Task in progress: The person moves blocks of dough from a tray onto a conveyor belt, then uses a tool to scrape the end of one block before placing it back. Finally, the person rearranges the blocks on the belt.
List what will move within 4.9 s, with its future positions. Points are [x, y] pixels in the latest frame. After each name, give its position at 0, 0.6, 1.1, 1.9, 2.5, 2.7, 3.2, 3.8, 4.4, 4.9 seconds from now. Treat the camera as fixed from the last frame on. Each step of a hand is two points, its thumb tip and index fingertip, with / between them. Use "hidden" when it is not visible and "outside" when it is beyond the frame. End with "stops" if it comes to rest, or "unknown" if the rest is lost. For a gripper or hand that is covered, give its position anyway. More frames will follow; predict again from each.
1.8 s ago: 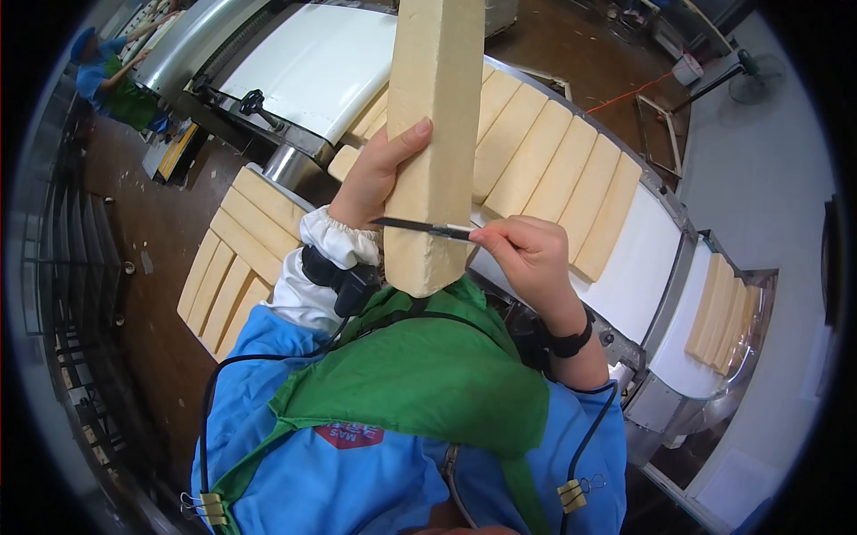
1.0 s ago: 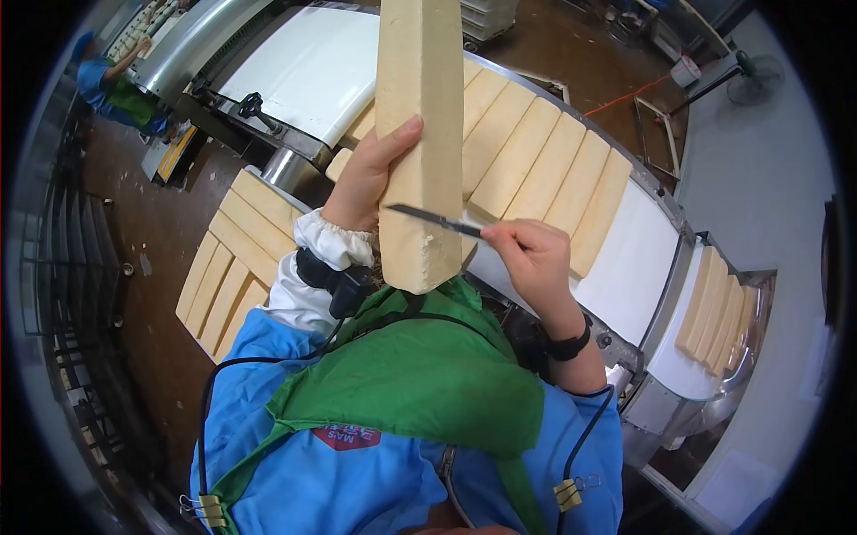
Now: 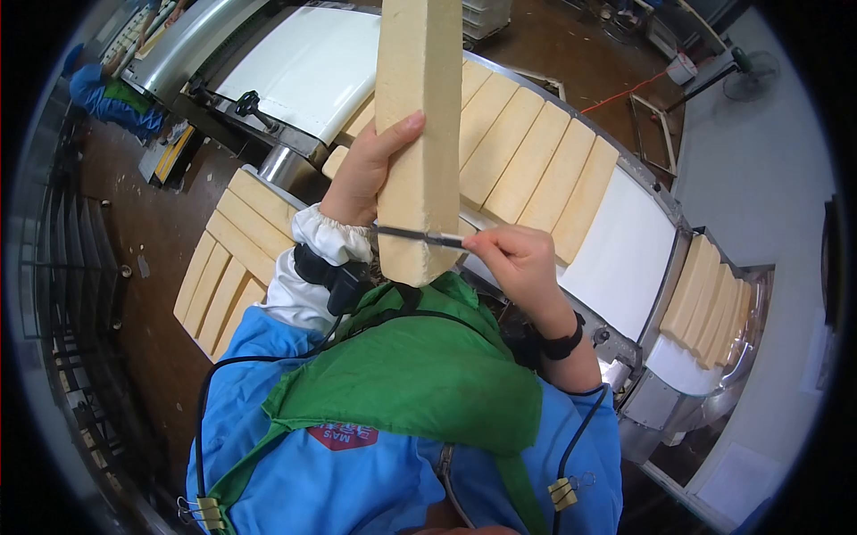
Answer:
utility knife with dark blade: [428, 238] [442, 276] [441, 233] [459, 219] [463, 249] [460, 239] [459, 289] [524, 281] [533, 289] [533, 289]
long pale dough block: [419, 136] [408, 131] [408, 139] [409, 148] [413, 147] [414, 147] [406, 144] [542, 189] [564, 188] [504, 149]
long pale dough block: hidden hidden hidden hidden hidden [659, 275] [659, 275] [659, 275] [655, 251] [595, 184]
left hand: [416, 113]/[430, 108] [397, 106]/[425, 110] [393, 115]/[426, 120] [363, 118]/[455, 127] [368, 117]/[457, 119] [374, 116]/[459, 120] [373, 107]/[454, 114] [593, 196]/[587, 181] [547, 255]/[567, 226] [524, 220]/[533, 200]
right hand: [469, 241]/[470, 243] [481, 274]/[482, 273] [483, 243]/[485, 245] [485, 234]/[479, 244] [499, 253]/[496, 257] [501, 247]/[500, 251] [500, 287]/[501, 288] [543, 289]/[555, 285] [614, 269]/[643, 279] [561, 219]/[563, 216]

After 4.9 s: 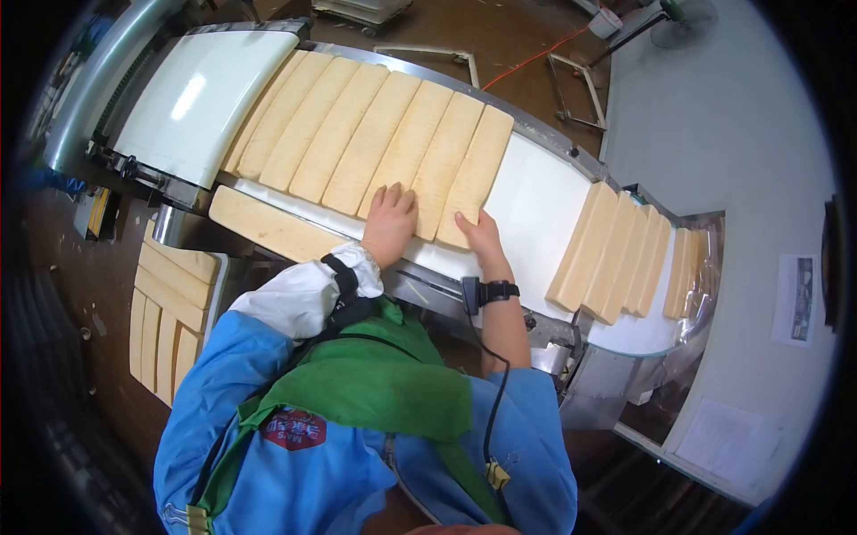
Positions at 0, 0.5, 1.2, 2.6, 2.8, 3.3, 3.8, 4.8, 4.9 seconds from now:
long pale dough block: [478, 177] [369, 159] stops
long pale dough block: [583, 246] [575, 237] [496, 201] [445, 164] stops
long pale dough block: hidden hidden [577, 251] [503, 188] [475, 176] stops
long pale dough block: hidden hidden hidden [595, 254] [595, 254] [582, 241] [514, 203] [475, 201] [475, 201]
long pale dough block: hidden hidden hidden hidden hidden [607, 252] [607, 252] [567, 254] [548, 252]
left hand: [410, 226]/[416, 203] [380, 213]/[380, 206] [299, 174]/[300, 168] [391, 231]/[394, 216] [398, 236]/[401, 223] [425, 242]/[425, 232] [417, 225]/[413, 232] [355, 239]/[359, 236] [352, 246]/[357, 240]
right hand: [456, 214]/[461, 208] [553, 289]/[578, 293] [492, 246]/[493, 234] [492, 226]/[493, 221] [544, 253]/[577, 251] [572, 280]/[558, 267] [517, 228]/[515, 234] [571, 290]/[563, 279] [552, 283]/[546, 271]

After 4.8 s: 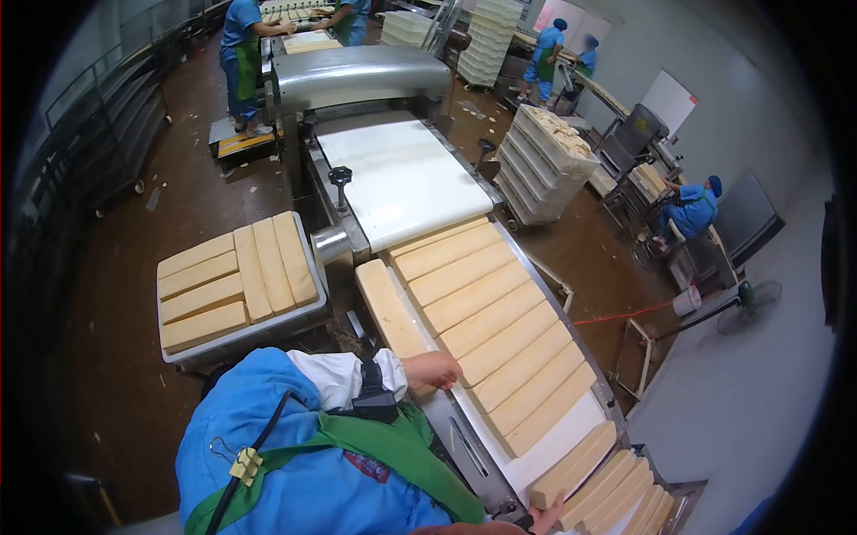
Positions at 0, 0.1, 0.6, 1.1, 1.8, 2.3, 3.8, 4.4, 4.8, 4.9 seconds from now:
long pale dough block: [576, 464] [566, 456] [560, 414] stops
long pale dough block: hidden [600, 480] [600, 480] [592, 475] [570, 430] [553, 414] stops
long pale dough block: hidden hidden hidden hidden [603, 477] [604, 478] [559, 428] stops
long pale dough block: hidden hidden hidden hidden hidden hidden [611, 484] [583, 459] [573, 438] [570, 433]
left hand: [459, 375]/[460, 376] [456, 378]/[458, 377] [446, 378]/[448, 377] [459, 388]/[454, 391] [446, 384]/[442, 386] [457, 399]/[460, 398] [503, 414]/[506, 411] [493, 414]/[495, 409] [462, 382]/[464, 381] [442, 364]/[445, 364]
right hand: [561, 493]/[558, 485] [551, 482]/[549, 474] [569, 477]/[594, 487] [559, 485]/[580, 496] [555, 447]/[557, 441] [572, 494]/[588, 501] [571, 505]/[590, 517] [559, 493]/[562, 490] [554, 450]/[568, 459] [546, 429]/[572, 429]

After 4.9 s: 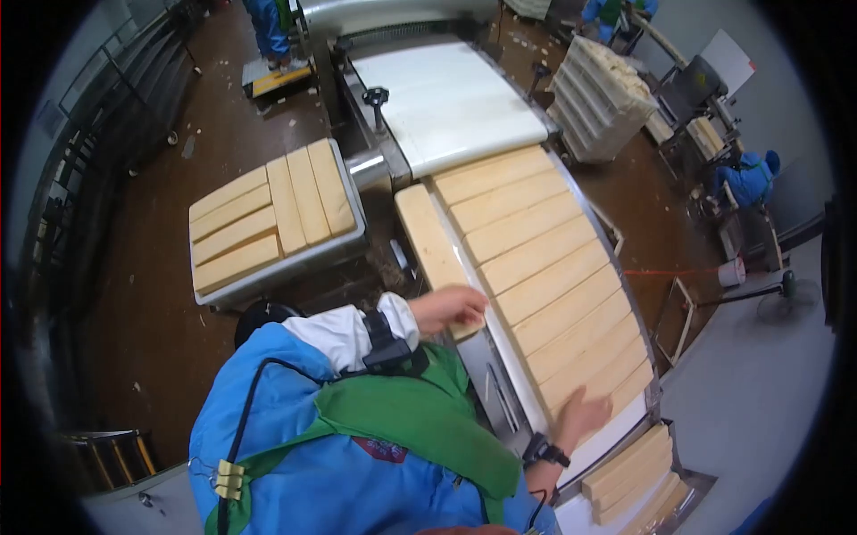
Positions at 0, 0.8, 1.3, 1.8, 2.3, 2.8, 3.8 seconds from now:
long pale dough block: [437, 257] [436, 262] [468, 249] [524, 247] [611, 416] [604, 396] [604, 396]
long pale dough block: hidden hidden hidden [624, 451] [624, 451] [627, 439] [609, 435]
left hand: [484, 304]/[487, 305] [416, 227]/[442, 238] [471, 234]/[494, 232] [519, 309]/[530, 272] [526, 345]/[546, 324] [522, 344]/[538, 330] [502, 312]/[506, 308]
right hand: [585, 388]/[611, 394] [438, 313]/[474, 285] [491, 339]/[480, 323] [474, 336]/[554, 328] [595, 422]/[618, 436] [601, 426]/[622, 429] [585, 447]/[582, 444]

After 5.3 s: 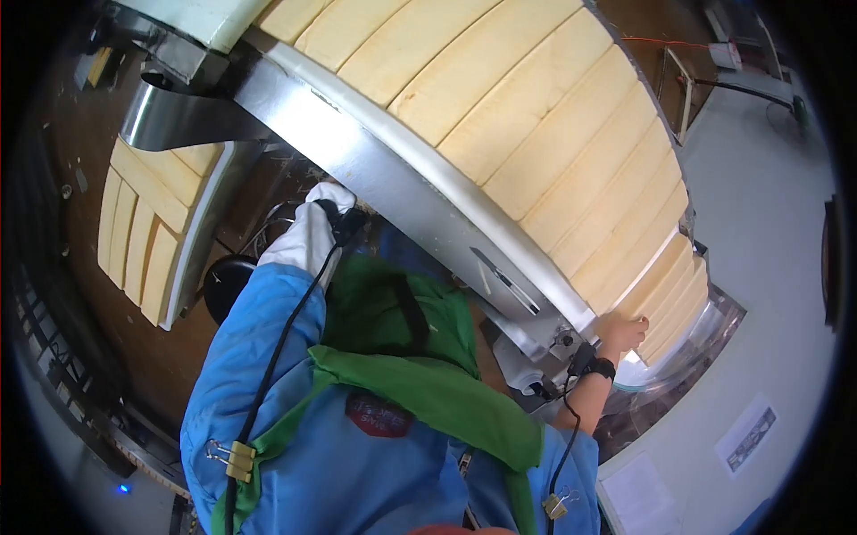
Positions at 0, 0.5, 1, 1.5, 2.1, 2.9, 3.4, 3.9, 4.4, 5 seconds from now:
long pale dough block: [645, 292] [647, 283] [350, 191] [99, 189] [107, 153] stops
long pale dough block: hidden hidden hidden hidden hidden hidden [643, 292] [638, 293] [639, 287] [673, 335]
left hand: [336, 195]/[334, 198] [307, 201]/[310, 203] [235, 390]/[204, 266] [114, 205]/[90, 180] [112, 166]/[104, 140] [133, 172]/[119, 166] [374, 168]/[379, 174] [399, 155]/[402, 159] [373, 196]/[367, 191] [407, 308]/[411, 279]
right hand: [619, 309]/[645, 322] [636, 285]/[639, 285] [398, 369]/[432, 242] [208, 280]/[199, 241] [242, 244]/[246, 215] [279, 224]/[286, 199] [620, 299]/[638, 307] [609, 320]/[638, 326] [609, 309]/[634, 322] [625, 352]/[647, 310]

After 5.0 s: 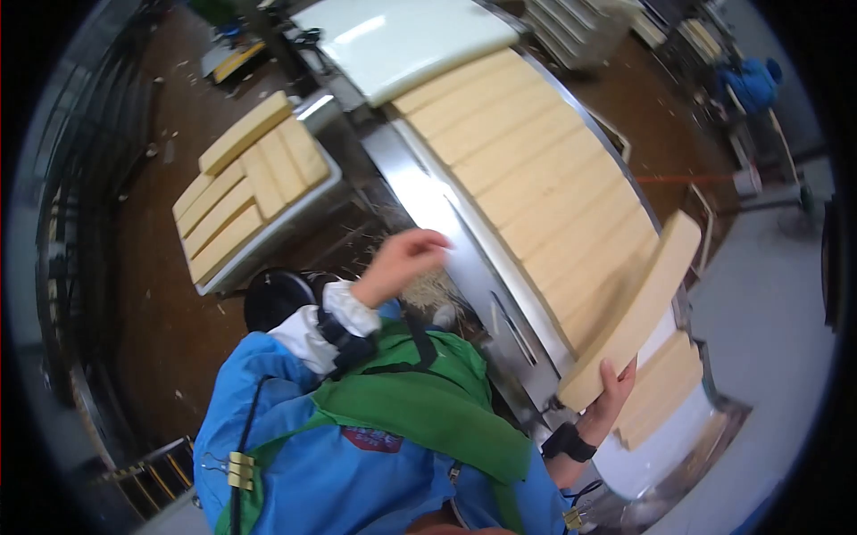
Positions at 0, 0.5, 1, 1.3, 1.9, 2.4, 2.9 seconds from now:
long pale dough block: [636, 314] [224, 138] [245, 136] [239, 138] [256, 166] stops
long pale dough block: hidden [639, 368] [639, 368] [639, 368] [638, 364] [641, 339] [639, 326]
long pale dough block: hidden hidden hidden hidden [657, 393] [662, 391] [646, 373]
left hand: [441, 262]/[448, 247] [249, 169]/[237, 142] [256, 157]/[245, 133] [251, 161]/[246, 138] [440, 286]/[450, 268] [583, 376]/[604, 369] [586, 361]/[598, 361]
right hand: [604, 359]/[624, 334] [373, 230]/[383, 193] [442, 233]/[457, 218] [571, 318]/[594, 320] [596, 374]/[620, 395] [624, 395]/[642, 411] [627, 405]/[627, 387]

